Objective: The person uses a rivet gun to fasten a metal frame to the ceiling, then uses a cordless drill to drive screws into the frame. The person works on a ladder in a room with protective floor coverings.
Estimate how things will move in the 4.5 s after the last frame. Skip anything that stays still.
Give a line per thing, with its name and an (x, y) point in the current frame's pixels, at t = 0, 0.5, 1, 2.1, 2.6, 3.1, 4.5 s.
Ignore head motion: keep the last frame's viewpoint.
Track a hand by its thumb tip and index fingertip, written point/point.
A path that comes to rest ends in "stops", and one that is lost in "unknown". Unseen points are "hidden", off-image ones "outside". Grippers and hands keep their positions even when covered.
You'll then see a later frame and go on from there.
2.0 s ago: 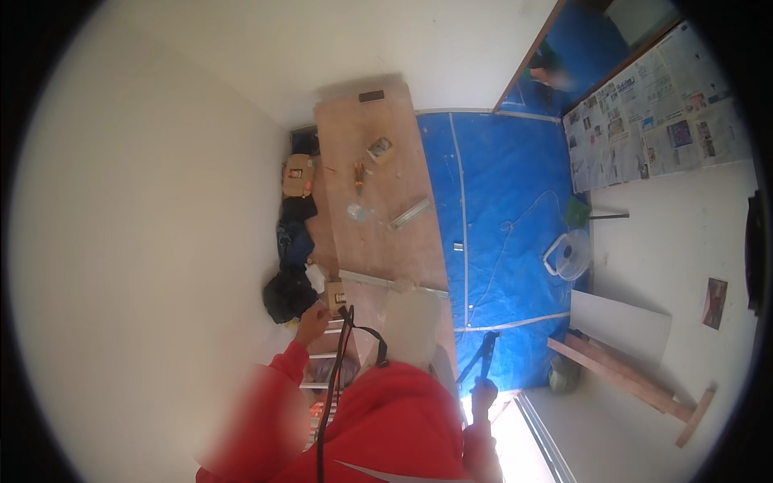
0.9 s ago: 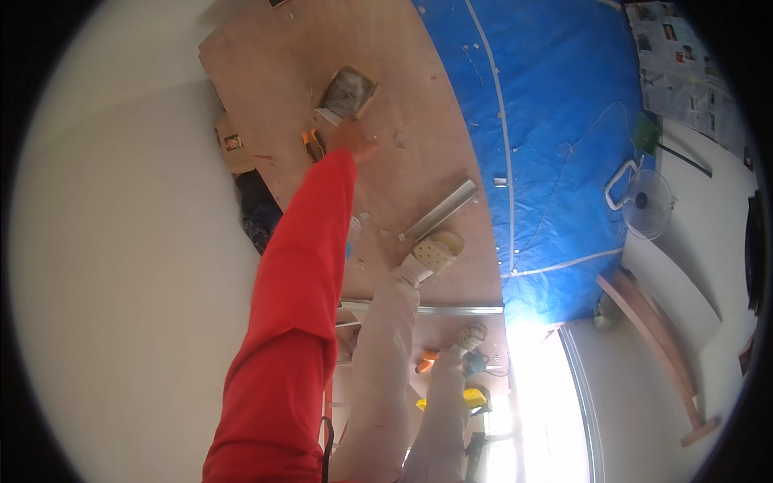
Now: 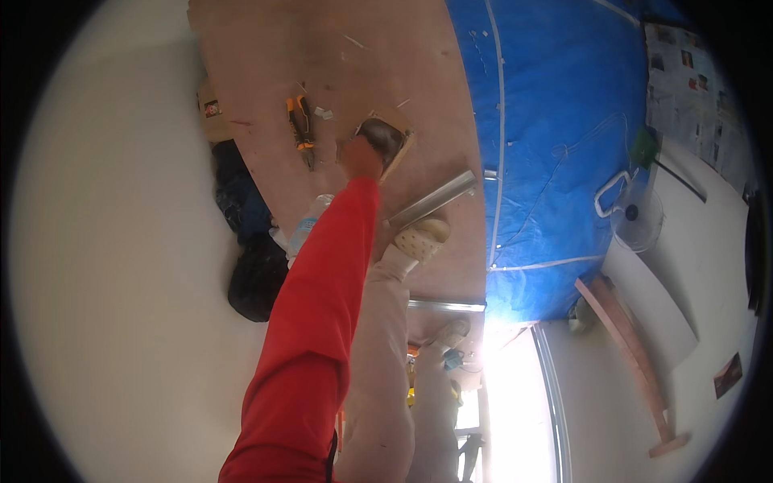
black rivet gun with blue grips: (470, 454) (468, 453) (470, 455) (486, 466) (442, 479) outside outside
right hand: (457, 454)/(457, 458) (454, 454)/(453, 458) (452, 457)/(452, 460) (466, 477)/(465, 473) outside/(419, 481) outside outside

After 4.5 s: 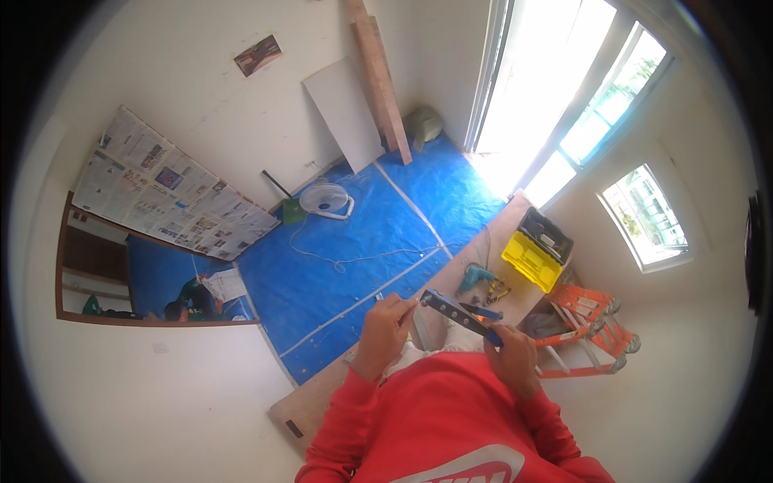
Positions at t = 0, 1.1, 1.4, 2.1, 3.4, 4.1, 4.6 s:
black rivet gun with blue grips: (459, 315) (454, 310) (450, 314) (447, 313) (437, 323) (363, 367) (349, 370)
left hand: (413, 311)/(416, 304) (414, 306)/(414, 293) (414, 308)/(417, 279) (452, 476)/(461, 480) outside outside outside
right hand: (489, 339)/(492, 328) (487, 329)/(489, 318) (482, 335)/(483, 324) (481, 326)/(480, 315) (466, 325)/(463, 313) (386, 370)/(384, 358) (371, 376)/(370, 364)

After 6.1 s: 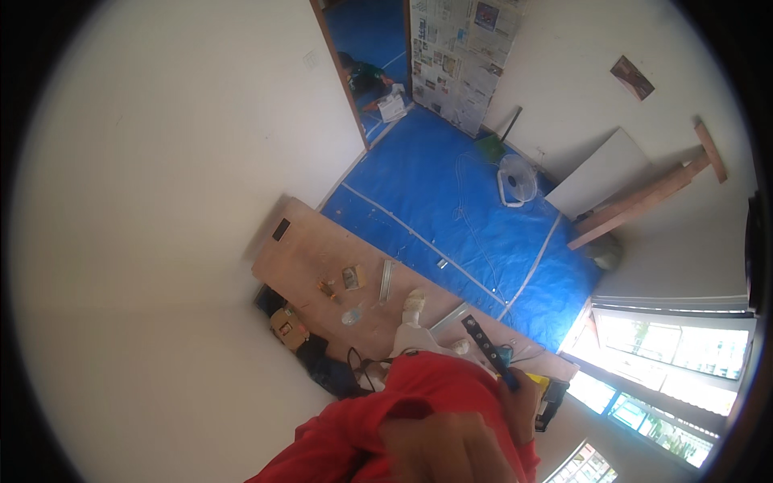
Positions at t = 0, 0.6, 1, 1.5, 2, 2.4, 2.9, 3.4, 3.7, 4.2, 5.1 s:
black rivet gun with blue grips: (488, 350) (489, 351) (475, 352) (457, 335) (446, 337) (446, 341) (451, 340) (483, 349) (530, 370) (547, 379) hidden
silver blind rivet: hidden hidden hidden hidden hidden hidden (348, 281) (475, 308) hidden hidden hidden
left hand: outside outside (408, 292)/(411, 286) (349, 287)/(349, 286) (349, 280)/(347, 281) (349, 284)/(348, 284) (344, 281)/(342, 280) (472, 312)/(475, 308) (610, 466)/(623, 463) outside unknown
right hand: (503, 381)/(510, 371) (503, 383)/(509, 373) (481, 372)/(490, 365) (456, 348)/(457, 350) (448, 342)/(449, 343) (445, 347)/(447, 348) (446, 349)/(448, 350) (490, 368)/(496, 362) (533, 396)/(539, 390) (540, 408)/(547, 401) (580, 402)/(582, 395)

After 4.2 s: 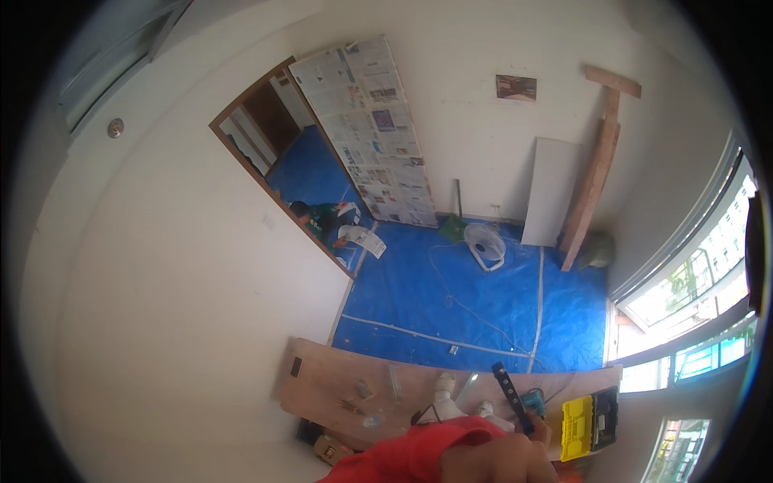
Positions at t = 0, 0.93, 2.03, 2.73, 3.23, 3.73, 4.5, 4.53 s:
black rivet gun with blue grips: (512, 397) hidden (559, 382) (534, 360) (531, 368) (690, 319) hidden hidden
silver blind rivet: hidden hidden (567, 340) (538, 314) (531, 321) (716, 254) hidden hidden
left hand: outside (544, 401)/(622, 276) (565, 385)/(552, 390) (537, 357)/(525, 366) (539, 363)/(525, 372) (574, 325)/(575, 331) unknown
right hand: (518, 425)/(526, 416) (521, 401)/(526, 394) (570, 422)/(576, 411) (551, 412)/(561, 391) (545, 417)/(557, 396) (621, 369)/(624, 355) unknown

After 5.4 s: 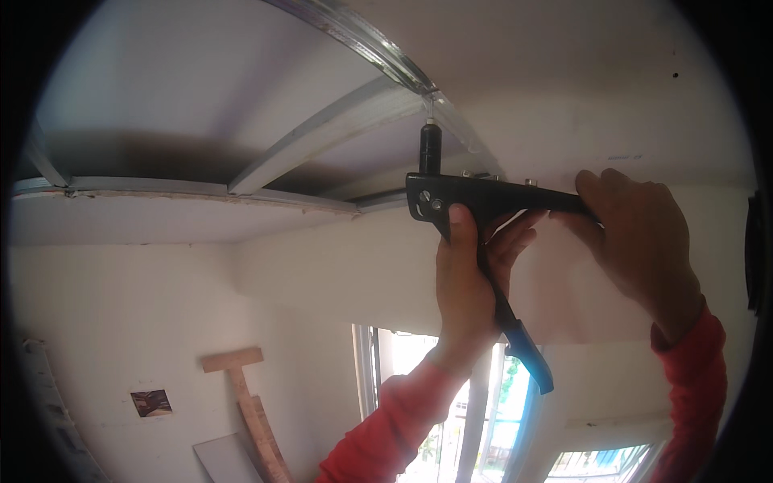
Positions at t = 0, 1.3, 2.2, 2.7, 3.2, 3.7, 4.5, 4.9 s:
black rivet gun with blue grips: (473, 205) (502, 214) (508, 214) (534, 193) (517, 204) (525, 198) (517, 195) (527, 198)
silver blind rivet: (430, 109) (449, 121) (459, 128) (475, 116) (470, 115) (477, 107) (473, 106) (470, 111)
left hand: (445, 204)/(498, 191) (471, 213)/(536, 228) (483, 213)/(536, 201) (513, 185)/(562, 182) (479, 192)/(539, 179) (500, 181)/(561, 187) (505, 195)/(550, 207) (447, 152)/(446, 130)
right hand: (563, 216)/(594, 202) (570, 219)/(599, 205) (569, 211)/(577, 195) (595, 175)/(601, 160) (586, 194)/(594, 185) (593, 181)/(602, 172) (572, 194)/(581, 177) (569, 191)/(581, 175)

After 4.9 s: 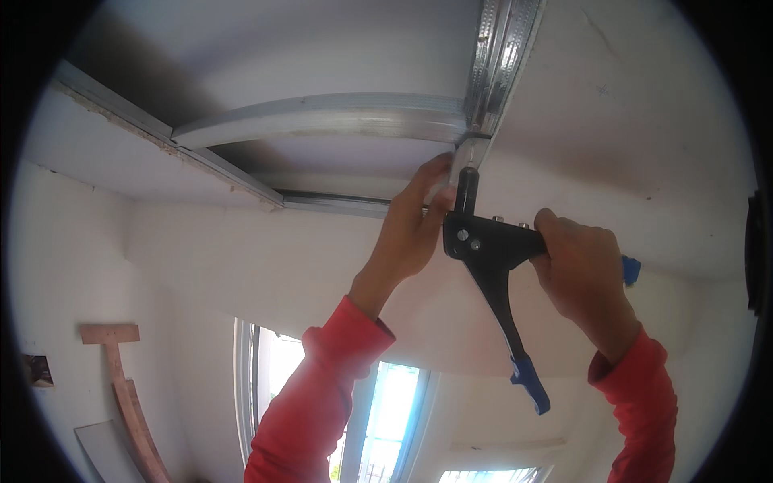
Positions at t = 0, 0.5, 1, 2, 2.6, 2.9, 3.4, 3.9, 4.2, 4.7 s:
black rivet gun with blue grips: (493, 245) (507, 334) (531, 335) (498, 220) (504, 220) (505, 191) (483, 210) (491, 221) (507, 218) (524, 222)
silver blind rivet: (471, 156) (495, 247) (527, 256) (462, 123) (466, 121) hidden hidden hidden hidden hidden
left hand: (436, 184)/(437, 162) (457, 151)/(453, 145) (500, 157)/(438, 128) (507, 176)/(448, 150) (460, 148)/(460, 148) (426, 130)/(468, 138) (416, 211)/(391, 177) (519, 233)/(538, 231) (529, 230)/(543, 218) (594, 230)/(581, 188)
right hand: (529, 248)/(546, 240) (534, 319)/(548, 316) (555, 318)/(559, 313) (526, 218)/(539, 216) (531, 219)/(541, 217) (518, 208)/(528, 201) (526, 214)/(544, 211) (550, 237)/(567, 212) (618, 219)/(639, 216) (610, 324)/(648, 220)

